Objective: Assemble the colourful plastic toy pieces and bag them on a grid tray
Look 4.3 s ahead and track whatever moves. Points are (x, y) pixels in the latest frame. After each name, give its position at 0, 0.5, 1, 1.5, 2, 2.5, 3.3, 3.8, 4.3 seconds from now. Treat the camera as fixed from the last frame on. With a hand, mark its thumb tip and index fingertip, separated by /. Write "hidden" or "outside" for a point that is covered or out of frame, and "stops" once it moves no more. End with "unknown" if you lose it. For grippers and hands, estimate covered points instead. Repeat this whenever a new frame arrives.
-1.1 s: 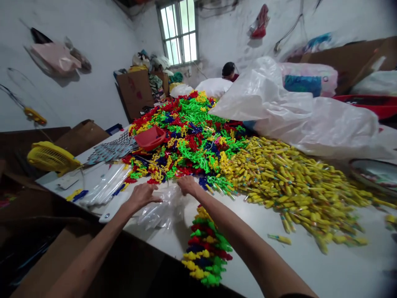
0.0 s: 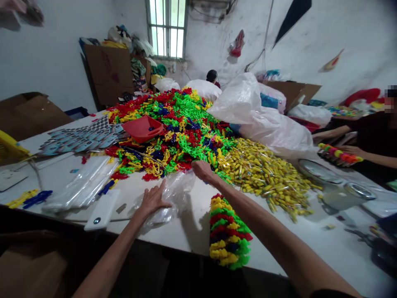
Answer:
single clear plastic bag: (177, 190) (226, 142) (218, 178) (244, 196) (218, 214) (214, 208) (216, 186) (222, 164) (224, 176)
stack of clear plastic bags: (166, 203) (146, 207) (148, 204) stops
left hand: (169, 202)/(164, 182) (180, 188)/(169, 171) (193, 166)/(187, 165) (225, 169)/(224, 158) (186, 189)/(184, 189) (178, 172)/(172, 171) (202, 165)/(189, 178) (202, 173)/(202, 174) (211, 184)/(206, 189)
right hand: (196, 169)/(194, 171) (259, 146)/(263, 149) (259, 177)/(257, 189) (271, 179)/(242, 158) (268, 165)/(266, 167) (266, 172)/(269, 182) (234, 167)/(238, 170) (258, 166)/(250, 164) (242, 189)/(248, 197)

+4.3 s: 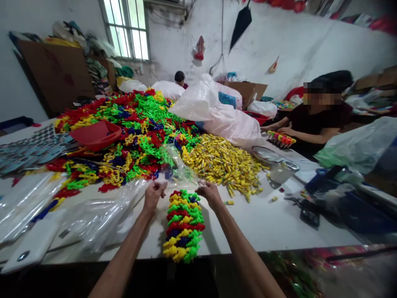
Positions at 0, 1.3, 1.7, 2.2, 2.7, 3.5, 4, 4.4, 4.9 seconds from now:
grid tray of colourful assembled toys: (184, 225) (178, 267) (181, 292) outside outside outside outside outside (184, 280)
single clear plastic bag: (180, 172) (174, 222) (177, 246) (182, 272) (185, 278) (178, 285) outside outside (185, 277)
right hand: (197, 181)/(202, 188) (189, 231)/(190, 236) (192, 240)/(193, 243) outside outside outside outside outside (211, 246)/(206, 251)

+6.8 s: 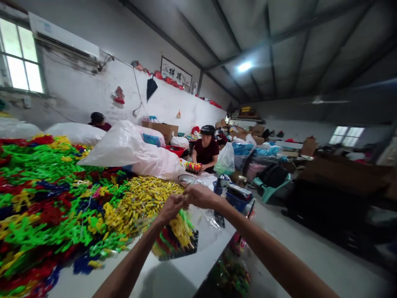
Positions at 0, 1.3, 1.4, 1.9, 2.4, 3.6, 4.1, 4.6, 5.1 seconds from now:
grid tray of colourful assembled toys: (177, 234) outside outside (260, 276) (256, 272) hidden hidden hidden hidden
single clear plastic bag: (177, 229) outside outside (261, 278) (257, 274) hidden hidden hidden hidden
left hand: (191, 199)/(187, 210) (214, 264)/(222, 252) (212, 263)/(222, 253) (212, 268)/(223, 255) (213, 268)/(223, 255) (97, 276)/(93, 273) outside outside outside
right hand: (187, 201)/(188, 206) outside outside (267, 288)/(269, 295) (251, 282)/(248, 289) (132, 264)/(132, 268) (124, 258)/(129, 259) stops

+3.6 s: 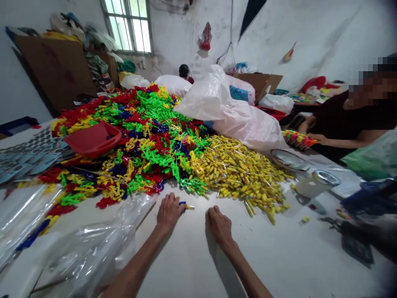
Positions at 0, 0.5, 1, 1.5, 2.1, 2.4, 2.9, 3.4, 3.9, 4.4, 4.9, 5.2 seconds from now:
stack of clear plastic bags: (102, 244) (97, 240) (57, 263) (41, 252) (62, 242) stops
blue toy figure with yellow stem: (183, 205) (181, 208) (181, 208) (181, 208) (181, 208) (185, 214) stops
green plastic toy figure: hidden hidden hidden hidden hidden hidden (172, 222) (176, 234) (181, 246) (184, 247) (182, 248) (180, 239)
yellow plastic toy stem: hidden hidden hidden hidden hidden hidden (187, 221) (185, 234) (190, 242) (193, 244) (196, 237) (205, 235)
red plastic toy figure: hidden hidden hidden hidden (157, 216) (160, 238) stops
left hand: (185, 202)/(182, 197) (147, 219)/(156, 209) (110, 221)/(116, 196) (104, 196)/(108, 180) (163, 182)/(158, 173) (170, 184)/(170, 181) (173, 220)/(169, 218) (179, 232)/(174, 226) (183, 242)/(180, 237) (187, 245)/(184, 240) (171, 237)/(164, 234) (164, 230)/(154, 232)
right hand: (211, 210)/(210, 213) (204, 201)/(207, 204) (202, 201)/(206, 203) (204, 201)/(205, 204) (205, 201)/(205, 201) (199, 212)/(199, 212) (189, 218)/(193, 218) (189, 229)/(189, 228) (193, 242)/(192, 226) (196, 246)/(194, 230) (197, 239)/(197, 226) (214, 215)/(209, 209)

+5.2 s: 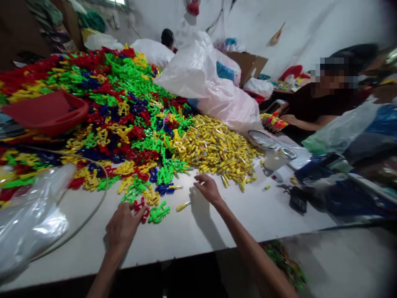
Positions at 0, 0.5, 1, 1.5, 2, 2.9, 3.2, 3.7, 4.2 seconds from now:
green plastic toy figure: (159, 213) (161, 210) (162, 224) (164, 230) (165, 231) (173, 208) stops
yellow plastic toy stem: (182, 207) (173, 205) (172, 217) (173, 224) (174, 226) (183, 204) stops
red plastic toy figure: (140, 209) (140, 209) (140, 209) (140, 209) (140, 209) (150, 213) (161, 219) stops
yellow plastic toy stem: hidden hidden hidden hidden hidden (193, 177) (181, 192) (172, 212) (172, 212)
left hand: (142, 206)/(132, 210) (160, 212)/(152, 207) (169, 223)/(165, 222) (170, 230)/(164, 226) (173, 225)/(168, 225) (158, 206)/(153, 205) (167, 216)/(166, 213) (164, 219)/(164, 213) (165, 214)/(166, 212)
right hand: (191, 189)/(187, 184) (174, 206)/(175, 208) (176, 214)/(174, 215) (177, 216)/(177, 221) (176, 215)/(178, 222) (199, 179)/(196, 177) (184, 195)/(184, 197) (175, 210)/(173, 215) (177, 212)/(173, 211)

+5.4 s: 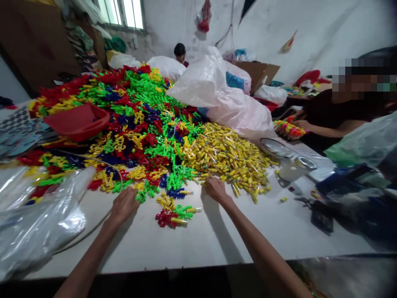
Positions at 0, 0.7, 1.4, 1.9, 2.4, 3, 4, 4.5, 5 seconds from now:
green plastic toy figure: (144, 192) (160, 209) (163, 212) (181, 207) (181, 207) hidden hidden hidden hidden
yellow plastic toy stem: (203, 179) (170, 215) (173, 216) (193, 210) (193, 210) hidden hidden hidden hidden
yellow plastic toy figure: hidden (133, 191) (133, 191) (137, 188) (157, 203) (168, 212) (161, 207) (162, 209) (167, 206)
yellow plastic toy stem: hidden hidden hidden (207, 177) (195, 189) (175, 215) (174, 209) (175, 208) (181, 207)
left hand: (135, 199)/(138, 195) (161, 206)/(157, 207) (170, 207)/(166, 208) (137, 195)/(138, 190) (165, 199)/(164, 201) (172, 205)/(171, 209) (169, 205)/(169, 206) (167, 205)/(172, 207) (121, 189)/(124, 184)
right hand: (207, 186)/(204, 186) (170, 217)/(168, 221) (173, 217)/(174, 218) (208, 180)/(204, 178) (192, 191)/(193, 194) (177, 213)/(180, 215) (174, 210)/(177, 200) (175, 208)/(180, 198) unknown

